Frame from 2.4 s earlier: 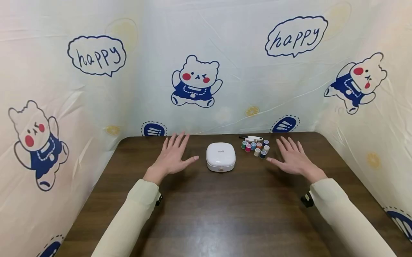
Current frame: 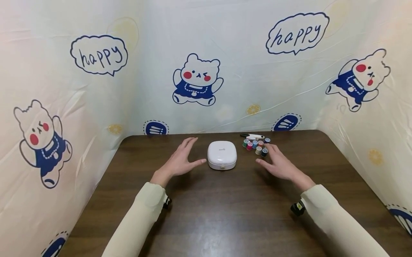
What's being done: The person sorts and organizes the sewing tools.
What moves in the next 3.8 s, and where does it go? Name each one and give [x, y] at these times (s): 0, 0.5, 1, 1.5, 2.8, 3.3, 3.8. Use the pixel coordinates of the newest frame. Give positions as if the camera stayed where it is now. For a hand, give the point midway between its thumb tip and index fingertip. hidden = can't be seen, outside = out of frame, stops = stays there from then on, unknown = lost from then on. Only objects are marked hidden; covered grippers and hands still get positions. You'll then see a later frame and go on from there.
left hand: [195, 149] [198, 150] [200, 150] [201, 150] [208, 153] stops
right hand: [255, 151] [249, 151] [242, 152] [235, 152] [222, 153] stops

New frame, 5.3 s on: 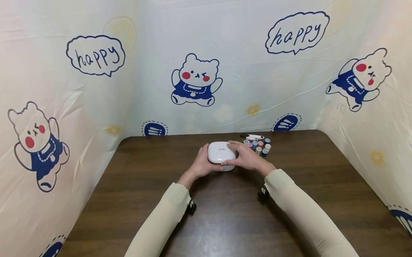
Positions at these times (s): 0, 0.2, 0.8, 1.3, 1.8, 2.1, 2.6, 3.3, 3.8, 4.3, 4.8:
right hand: [219, 154] [219, 153] [219, 148] [218, 147] [219, 145] [220, 142] [226, 134] [228, 135] [225, 141] [218, 149] [214, 156]

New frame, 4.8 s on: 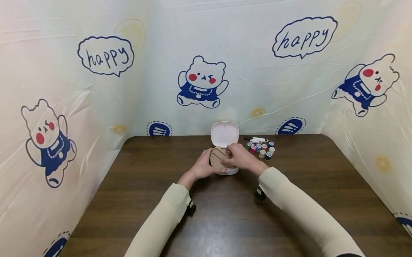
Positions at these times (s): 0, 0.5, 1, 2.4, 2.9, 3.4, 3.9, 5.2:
beige inner tray: [225, 158] [225, 158] [225, 158] [225, 158] [229, 158] [232, 157] [234, 158] [242, 161]
right hand: [218, 158] [217, 159] [217, 159] [218, 157] [223, 158] [225, 158] [227, 158] [234, 159]

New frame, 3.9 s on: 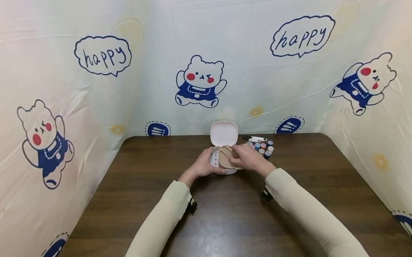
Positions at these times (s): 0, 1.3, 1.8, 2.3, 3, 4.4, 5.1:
beige inner tray: [232, 157] [240, 160] [242, 162] [244, 165] [245, 173] [240, 192] [233, 200]
right hand: [226, 158] [233, 159] [235, 162] [236, 165] [238, 173] [232, 192] [225, 198]

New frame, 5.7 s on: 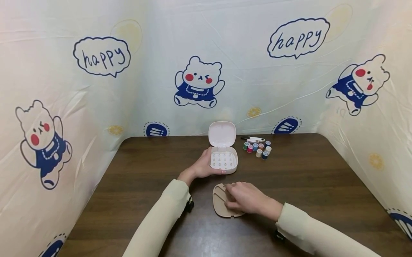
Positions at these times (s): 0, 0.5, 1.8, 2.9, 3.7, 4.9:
dark blue thread spool: [265, 155] [265, 155] [265, 155] [265, 155] [262, 158] [246, 157]
right hand: [222, 200] [224, 192] [259, 158] [261, 152] [256, 155] [241, 153]

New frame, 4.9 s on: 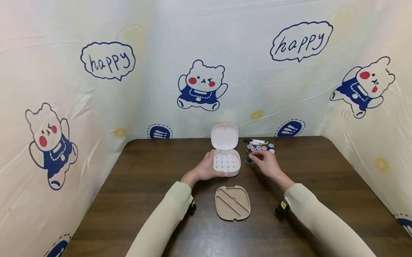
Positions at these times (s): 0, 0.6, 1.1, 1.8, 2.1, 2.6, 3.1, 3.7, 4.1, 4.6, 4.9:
dark blue thread spool: [249, 159] [242, 157] [237, 155] [227, 153] [224, 154] [220, 156] [217, 157] stops
right hand: [244, 156] [238, 154] [232, 152] [221, 150] [217, 153] [214, 155] [211, 155] [209, 156] [210, 156] [218, 158] [221, 159]

